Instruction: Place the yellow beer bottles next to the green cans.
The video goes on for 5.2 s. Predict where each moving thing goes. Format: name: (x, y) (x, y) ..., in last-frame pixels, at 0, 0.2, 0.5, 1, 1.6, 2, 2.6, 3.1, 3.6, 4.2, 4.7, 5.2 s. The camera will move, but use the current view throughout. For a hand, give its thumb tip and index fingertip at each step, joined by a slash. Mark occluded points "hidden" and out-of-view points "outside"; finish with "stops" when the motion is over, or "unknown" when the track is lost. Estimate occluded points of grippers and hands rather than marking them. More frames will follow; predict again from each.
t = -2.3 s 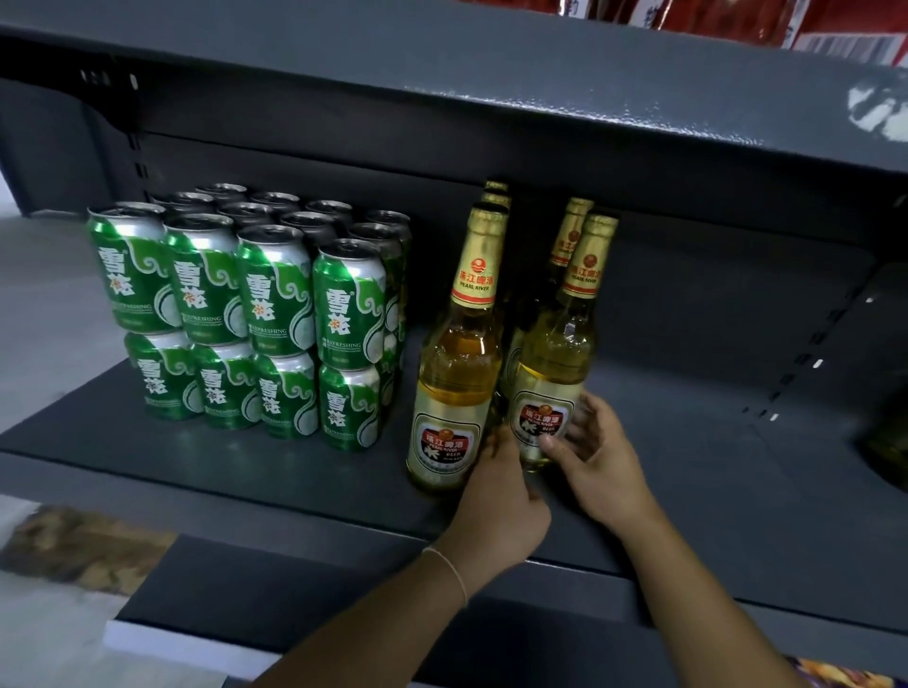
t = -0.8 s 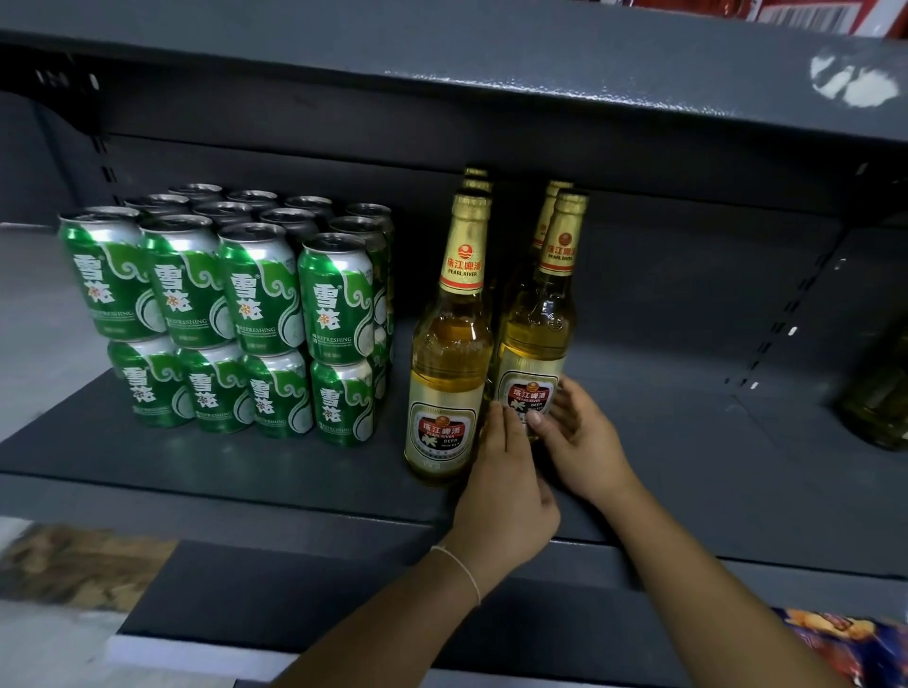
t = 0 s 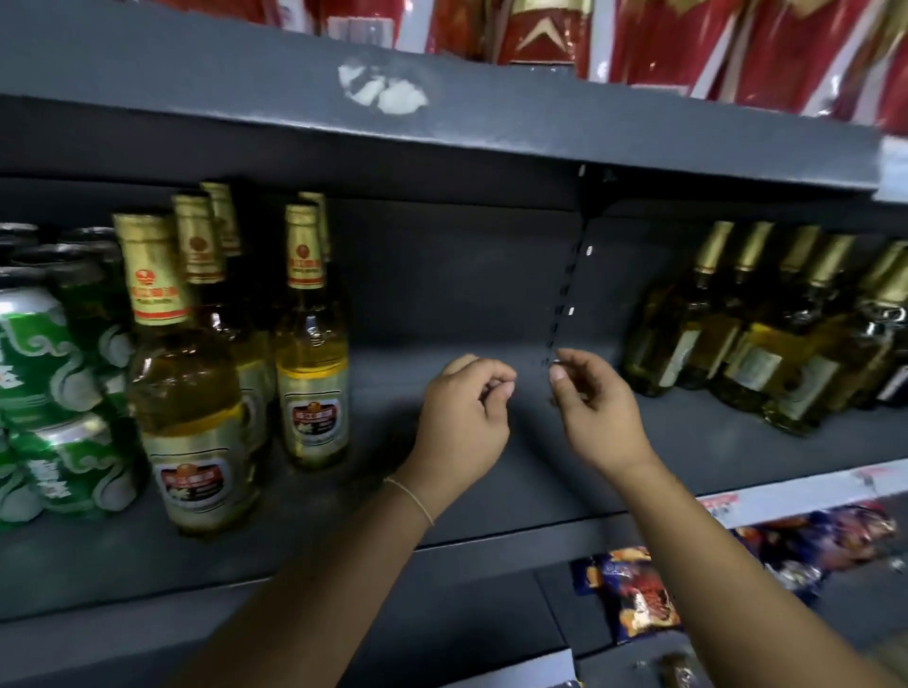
yellow beer bottle: (678, 319) (678, 319) (678, 319) (678, 312) (669, 318) (660, 322) (590, 332) (478, 349) (370, 374) (326, 383) (321, 382) (314, 381)
left hand: (496, 385)/(508, 380) (567, 376)/(582, 370) (656, 355)/(654, 358) (676, 346)/(651, 333) (649, 354)/(626, 337) (612, 362)/(600, 340) (556, 345)/(546, 323) (515, 366)/(468, 352) (398, 389)/(371, 377) (336, 402)/(316, 389) (232, 515)/(258, 460) (250, 528)/(271, 484)
right hand: (553, 370)/(555, 355) (619, 360)/(621, 344) (676, 353)/(684, 338) (670, 357)/(695, 337) (640, 369)/(667, 342) (628, 375)/(658, 346) (560, 399)/(593, 356) (453, 437)/(485, 384) (344, 482)/(381, 422) (305, 507)/(335, 431) (320, 529)/(337, 445) (312, 527)/(333, 445)

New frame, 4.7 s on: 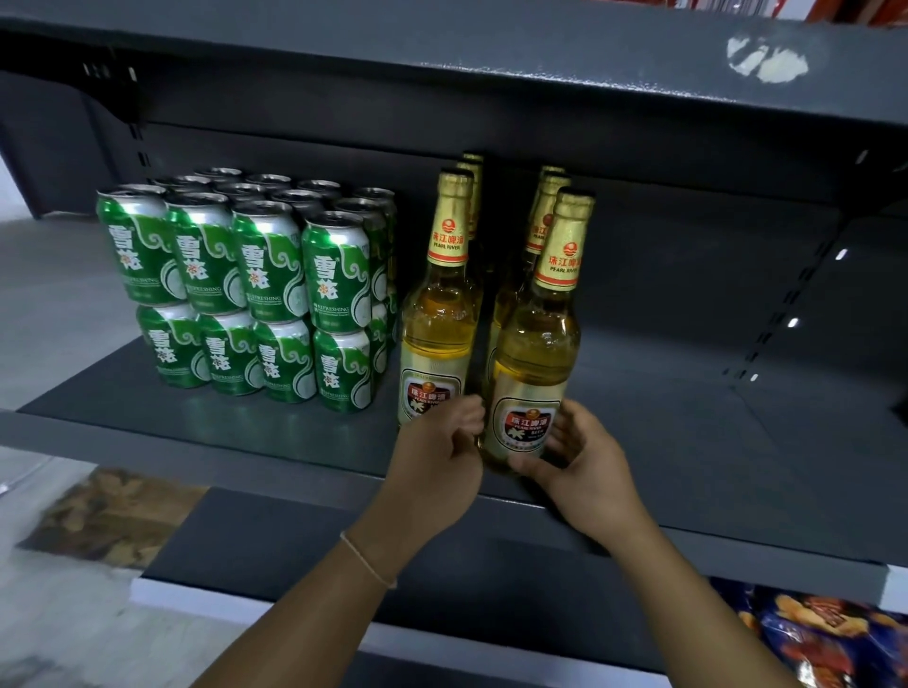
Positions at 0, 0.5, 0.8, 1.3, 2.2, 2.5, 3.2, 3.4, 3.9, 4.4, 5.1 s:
yellow beer bottle: (536, 340) (529, 339) (527, 336) (525, 338) (527, 336) (527, 335) (517, 345) stops
left hand: (453, 434)/(473, 395) (464, 448)/(478, 418) (465, 448)/(482, 412) (467, 450)/(481, 412) (460, 462)/(469, 411) (464, 453)/(472, 409) (683, 401)/(694, 370) (814, 400)/(813, 370) outside outside outside
right hand: (511, 468)/(536, 400) (504, 464)/(528, 400) (504, 462)/(525, 395) (497, 463)/(525, 401) (495, 461)/(525, 399) (495, 457)/(527, 403) (724, 424)/(728, 412) (852, 437)/(857, 423) outside outside outside

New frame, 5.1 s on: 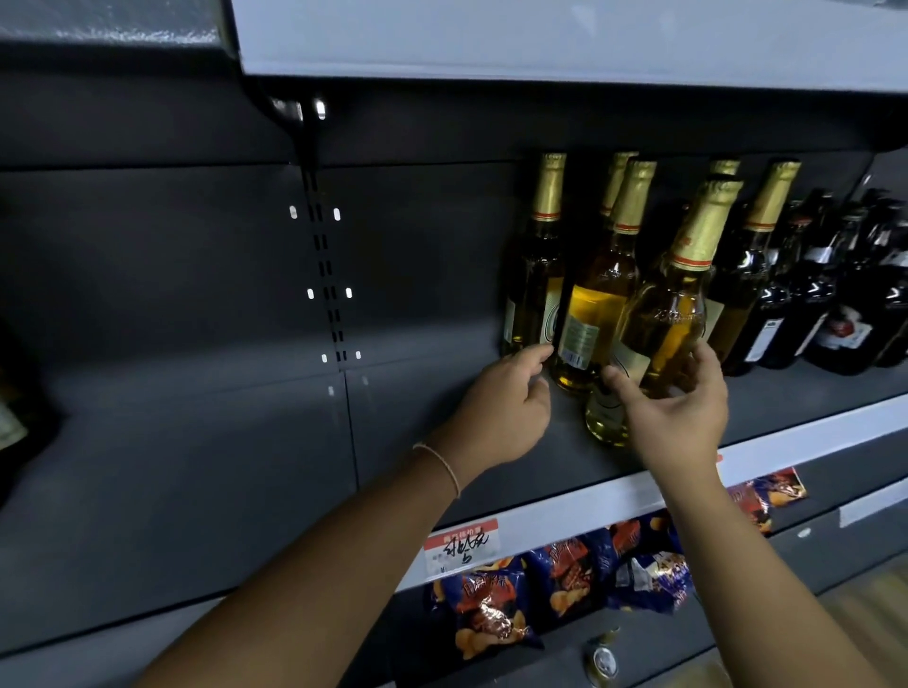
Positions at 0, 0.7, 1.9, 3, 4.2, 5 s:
yellow beer bottle: (660, 319) (490, 344) (158, 350) (52, 334) (57, 320) (45, 320)
left hand: (540, 378)/(548, 340) (382, 363)/(399, 325) (17, 475)/(31, 409) (35, 497)/(15, 422) (40, 499)/(39, 414) (39, 497)/(20, 424)
right hand: (607, 367)/(679, 336) (437, 412)/(495, 348) (112, 440)/(146, 358) (73, 399)/(92, 342) (91, 410)/(113, 353) (80, 412)/(113, 355)

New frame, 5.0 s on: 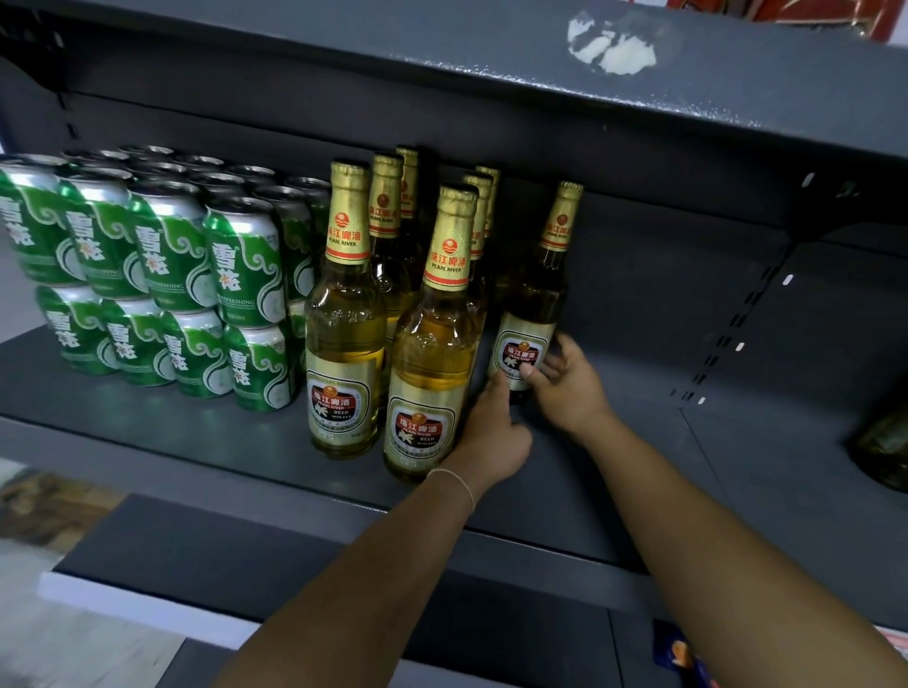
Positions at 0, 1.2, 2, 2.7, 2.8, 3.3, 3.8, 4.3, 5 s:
yellow beer bottle: hidden outside outside outside outside outside (785, 377) (657, 354) (578, 337)
left hand: (515, 429)/(499, 368) outside outside outside outside outside/(892, 380) (827, 389)/(766, 346) (694, 354)/(640, 325) (604, 334)/(543, 303)
right hand: (523, 372)/(544, 335) outside outside outside outside (825, 482)/(855, 419) (727, 451)/(766, 372) (619, 429)/(638, 357) (527, 429)/(569, 374)

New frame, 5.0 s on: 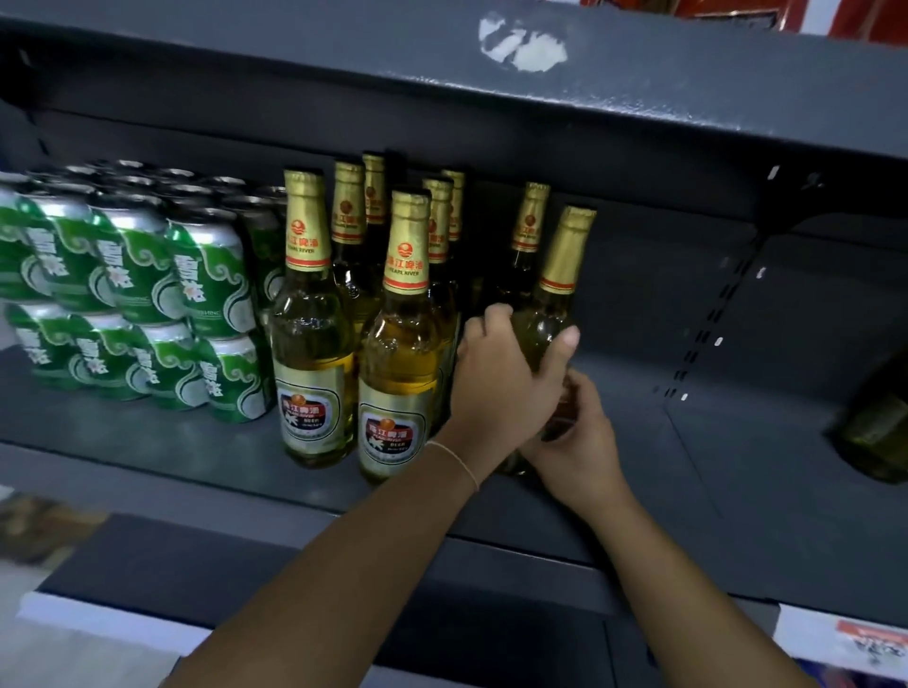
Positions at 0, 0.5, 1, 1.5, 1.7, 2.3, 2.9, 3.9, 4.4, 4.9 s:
yellow beer bottle: (543, 338) (527, 337) (519, 335) (511, 332) (504, 330) (502, 328) (506, 328) (501, 336) stops
left hand: (569, 333)/(511, 305) (486, 446)/(469, 377) (484, 472)/(454, 392) (488, 467)/(454, 392) (486, 469)/(457, 393) (484, 464)/(456, 388) (483, 466)/(457, 391) (552, 455)/(556, 390) (838, 436)/(842, 388) (907, 442)/(896, 400)
right hand: (500, 431)/(542, 375) (522, 429)/(537, 377) (502, 421)/(520, 382) (509, 422)/(517, 378) (506, 420)/(516, 374) (491, 429)/(510, 376) (490, 428)/(508, 380) (597, 399)/(603, 365) (882, 437)/(898, 407) outside

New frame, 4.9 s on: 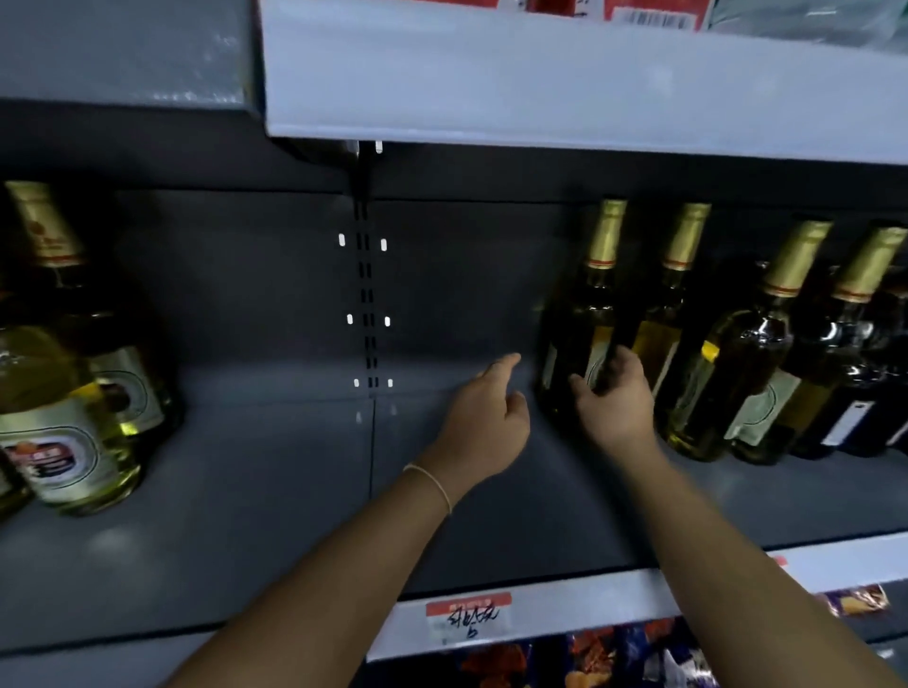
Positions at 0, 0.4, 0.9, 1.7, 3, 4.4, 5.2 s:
yellow beer bottle: (583, 316) (575, 322) (540, 335) (286, 379) outside outside outside
left hand: (514, 391)/(514, 349) (507, 384)/(503, 350) (487, 375)/(473, 344) (293, 423)/(253, 378) outside outside (220, 470)/(260, 407)
right hand: (570, 378)/(614, 348) (541, 381)/(596, 351) (497, 402)/(537, 374) (270, 451)/(312, 425) outside outside/(32, 489) (336, 427)/(344, 402)

